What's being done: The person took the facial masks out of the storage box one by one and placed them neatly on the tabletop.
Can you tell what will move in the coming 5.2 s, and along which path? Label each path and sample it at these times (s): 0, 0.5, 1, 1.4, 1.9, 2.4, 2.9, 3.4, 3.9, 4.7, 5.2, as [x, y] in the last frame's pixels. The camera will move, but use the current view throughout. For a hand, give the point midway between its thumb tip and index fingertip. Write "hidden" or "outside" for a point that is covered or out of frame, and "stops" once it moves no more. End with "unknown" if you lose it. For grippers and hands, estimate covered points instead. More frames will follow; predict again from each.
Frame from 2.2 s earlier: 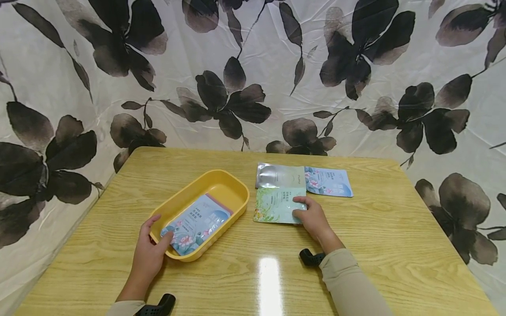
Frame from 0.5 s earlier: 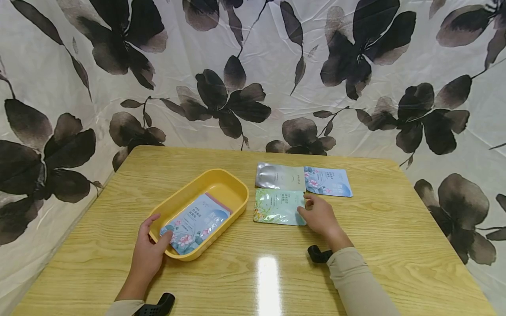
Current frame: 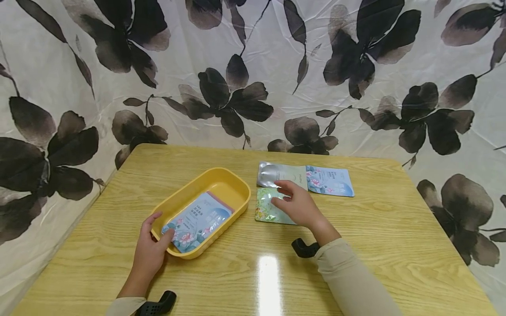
blue mask packet with pink flowers: [197, 222] [197, 222] [196, 222] [195, 223] [194, 222] [192, 221] [190, 222] [192, 217] [226, 200] [289, 187] [319, 189]
right hand: [265, 190] [208, 198] [202, 204] [203, 207] [200, 204] [196, 206] [186, 222] [194, 213] [229, 195] [291, 186] [316, 189]

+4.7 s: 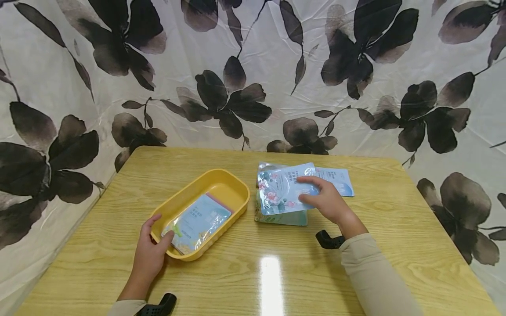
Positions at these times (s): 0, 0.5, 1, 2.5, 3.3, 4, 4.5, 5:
blue mask packet with pink flowers: [288, 189] [318, 190] [333, 200] [332, 208] stops
right hand: [289, 187] [315, 190] [334, 197] [333, 205] [335, 204] [328, 198] [252, 193] [212, 203]

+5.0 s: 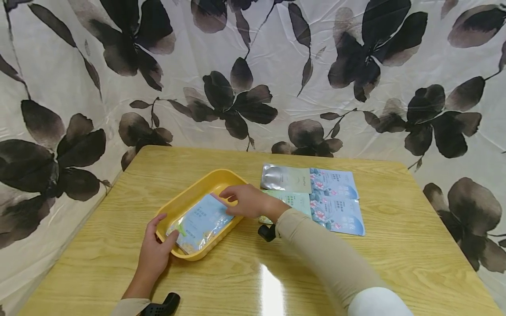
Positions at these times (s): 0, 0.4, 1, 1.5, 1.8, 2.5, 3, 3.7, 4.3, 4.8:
light blue mask packet with yellow flowers: [201, 224] [201, 224] [200, 224] [197, 222] [197, 221] [205, 213] [232, 201] [273, 211] [285, 229] [285, 235]
right hand: [216, 203] [213, 208] [210, 208] [203, 208] [201, 209] [212, 204] [243, 199] [282, 215] [294, 232] [292, 236]

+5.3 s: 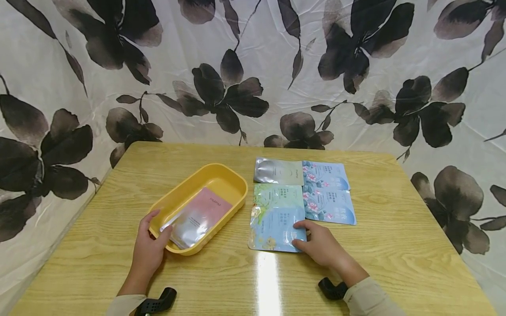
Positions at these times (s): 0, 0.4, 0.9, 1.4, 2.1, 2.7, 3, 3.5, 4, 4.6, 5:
light blue mask packet with yellow flowers: [277, 229] [276, 235] [276, 239] stops
right hand: [285, 233] [285, 239] [285, 241] [291, 229] [216, 197] [204, 202] [206, 204] [203, 202] [201, 203] [196, 205] [200, 202]

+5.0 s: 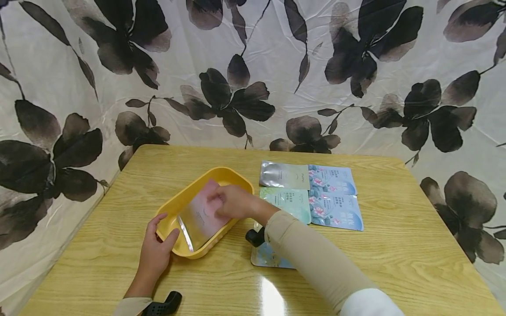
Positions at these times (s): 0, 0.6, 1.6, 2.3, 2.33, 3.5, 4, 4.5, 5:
pink and silver mask packet: [204, 215] [220, 199] [258, 174] [300, 180] [303, 182] [359, 236] [354, 242] [350, 245] [347, 246]
right hand: [206, 205] [223, 193] [259, 174] [303, 182] [306, 184] [359, 232] [358, 240] [355, 243] [350, 243]

